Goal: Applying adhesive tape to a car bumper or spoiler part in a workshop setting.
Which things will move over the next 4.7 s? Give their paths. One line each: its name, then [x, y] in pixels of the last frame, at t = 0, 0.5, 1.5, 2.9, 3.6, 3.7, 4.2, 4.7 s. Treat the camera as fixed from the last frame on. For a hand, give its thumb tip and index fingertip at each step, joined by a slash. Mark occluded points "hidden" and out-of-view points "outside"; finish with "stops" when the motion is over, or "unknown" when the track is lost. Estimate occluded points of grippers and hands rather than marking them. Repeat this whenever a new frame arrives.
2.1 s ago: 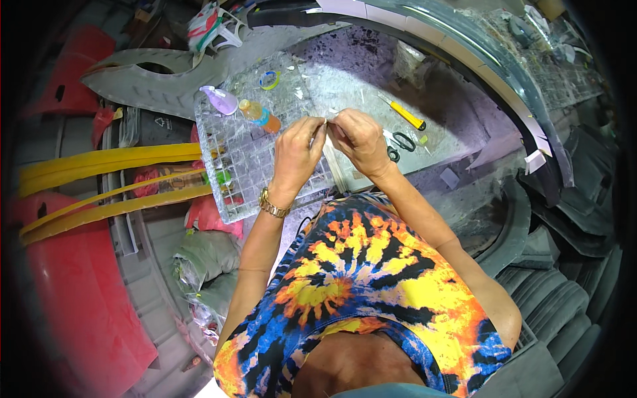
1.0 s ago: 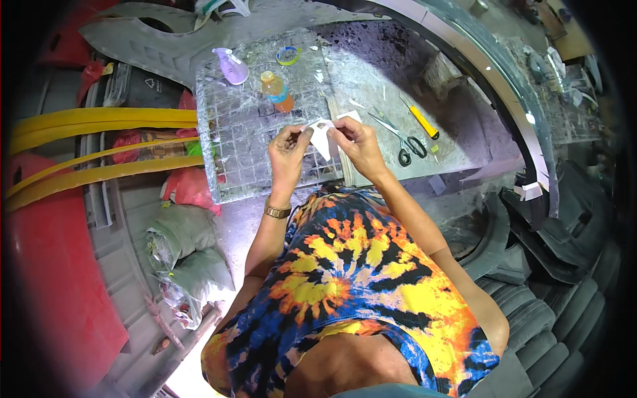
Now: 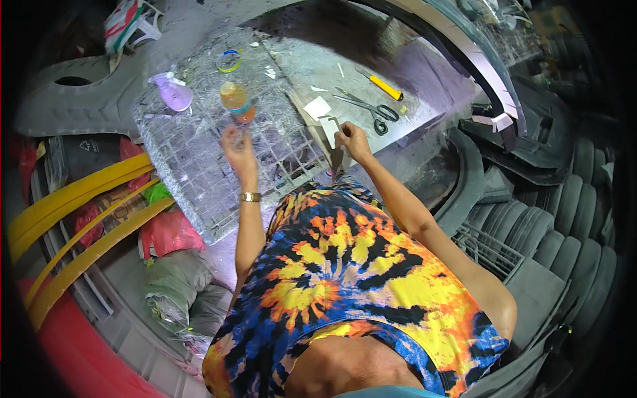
white folded cardboard piece: [329, 131] [321, 139] [316, 141] stops
plastic bottle of amber glue with blue label: [238, 103] [238, 103] [250, 124] [272, 162] [244, 133] [241, 131] [222, 123] [216, 118]
small yellow bottle cap: [229, 90] [229, 90] [286, 112] hidden [327, 124] stops
left hand: [249, 131]/[234, 125] [233, 136]/[200, 136] [238, 145]/[230, 111] [277, 172]/[252, 148] [218, 155]/[227, 116] [208, 151]/[225, 112] [179, 146]/[206, 103] [175, 149]/[197, 99]
right hand: [335, 134]/[338, 134] [333, 144]/[333, 132] [289, 118]/[290, 106] [331, 121]/[324, 108] [297, 145]/[286, 118] [291, 147]/[281, 116] [272, 150]/[261, 112] [269, 148]/[261, 105]

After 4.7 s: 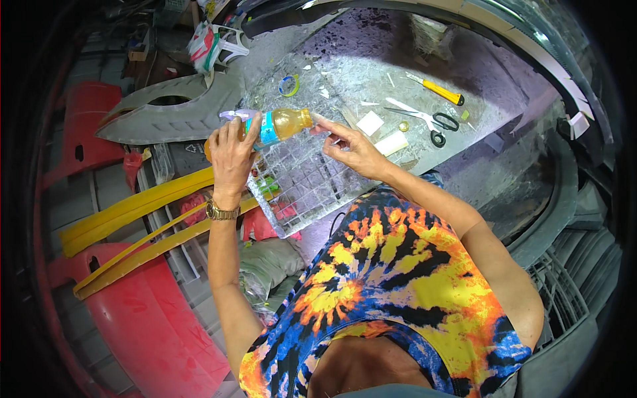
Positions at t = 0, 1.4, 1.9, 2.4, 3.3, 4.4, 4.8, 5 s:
white folded cardboard piece: [391, 143] [391, 143] [391, 143] [391, 143] [391, 143] [390, 142] [385, 156] [372, 162]
plastic bottle of amber glue with blue label: [264, 129] [261, 128] [268, 133] [283, 110] [307, 85] [315, 91] stops
left hand: [253, 150]/[260, 114] [246, 152]/[248, 118] [309, 135]/[285, 121] [328, 100]/[306, 96] [353, 89]/[328, 75] [376, 157]/[379, 146] [370, 146]/[372, 139] [363, 143]/[364, 139]
right hand: [326, 150]/[315, 114] [317, 152]/[305, 114] [343, 145]/[330, 123] [423, 136]/[423, 118] [410, 140]/[411, 122] [407, 151]/[412, 131] [391, 148]/[394, 117] [386, 147]/[388, 116]

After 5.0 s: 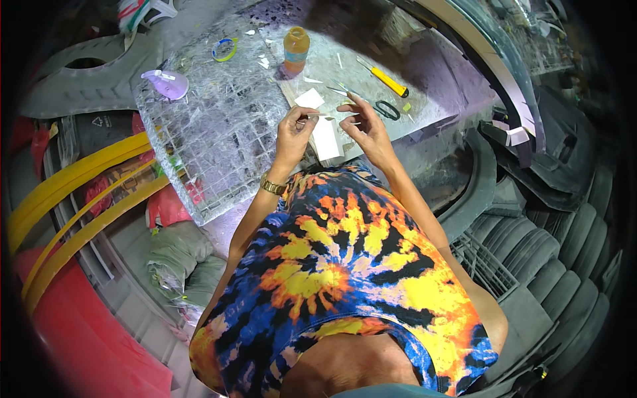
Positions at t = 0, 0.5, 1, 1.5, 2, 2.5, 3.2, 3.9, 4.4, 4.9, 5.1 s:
white folded cardboard piece: [325, 138] [314, 147] [300, 160] [300, 159] [304, 170] [315, 137] [296, 117] [301, 113] [299, 119] [295, 114] [289, 122]
left hand: [318, 118]/[319, 114] [313, 121]/[310, 107] [308, 126]/[293, 90] [308, 124]/[298, 88] [312, 143]/[311, 124] [305, 142]/[305, 133] [292, 128]/[294, 116] [292, 122]/[294, 115] [291, 125]/[292, 120] [283, 125]/[286, 118] [281, 131]/[285, 123]
right hand: [345, 125]/[349, 96] [329, 130]/[331, 98] [347, 138]/[317, 130] [356, 138]/[324, 133] [348, 135]/[333, 114] [327, 147]/[323, 105] [339, 139]/[332, 104] [328, 143]/[306, 120] [330, 126]/[310, 108] [329, 140]/[303, 124] [340, 114]/[317, 93]

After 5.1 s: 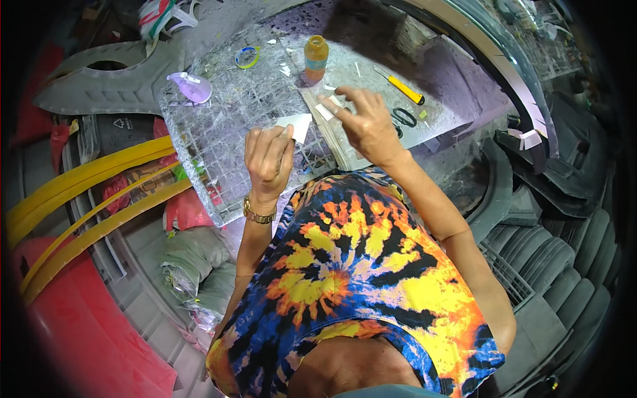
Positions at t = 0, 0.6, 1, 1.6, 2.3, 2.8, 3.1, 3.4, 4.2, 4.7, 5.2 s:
white folded cardboard piece: [296, 127] [303, 146] [304, 138] [325, 148] [298, 148] [291, 151] [294, 145] [282, 147] [252, 102] [229, 100] [154, 101]
plastic bottle of amber glue with blue label: [316, 60] [316, 60] [316, 60] [316, 60] [316, 60] [316, 60] [316, 60] [316, 60] [278, 120] [255, 120] [195, 118]
left hand: [289, 137]/[292, 129] [281, 133]/[279, 130] [283, 137]/[280, 131] [305, 140]/[305, 137] [284, 132]/[299, 116] [284, 136]/[294, 126] [282, 137]/[285, 126] [267, 153]/[265, 147] [254, 110]/[252, 104] [242, 100]/[229, 98] [159, 108]/[149, 98]
right hand: [347, 120]/[323, 99] [330, 113]/[319, 96] [359, 129]/[357, 112] [368, 144]/[371, 143] [380, 144]/[382, 142] [375, 136]/[376, 128] [365, 139]/[367, 136] [330, 76]/[334, 51] [281, 134]/[284, 84] [297, 120]/[300, 98] [277, 135]/[263, 105]

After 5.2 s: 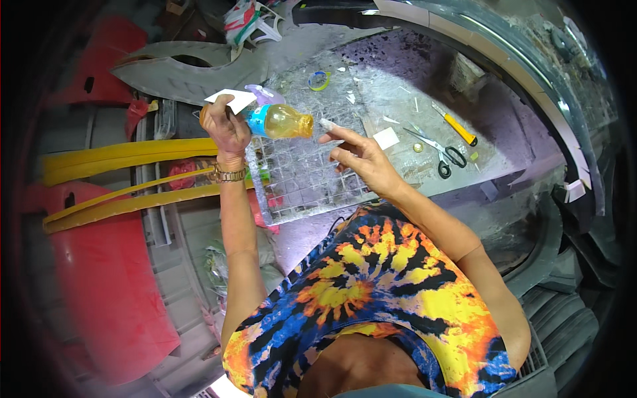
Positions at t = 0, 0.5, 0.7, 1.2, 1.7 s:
white folded cardboard piece: [233, 99] [212, 98] [226, 102] [223, 105] [212, 103]
plastic bottle of amber glue with blue label: [267, 121] [244, 118] [258, 122] [256, 124] [248, 120]
left hand: [236, 106]/[228, 96] [216, 106]/[207, 94] [226, 109]/[219, 98] [227, 113]/[217, 102] [217, 110]/[210, 98]
right hand: [336, 151]/[327, 124] [324, 142]/[327, 140] [329, 146]/[332, 145] [346, 134]/[340, 121] [316, 160]/[305, 120]

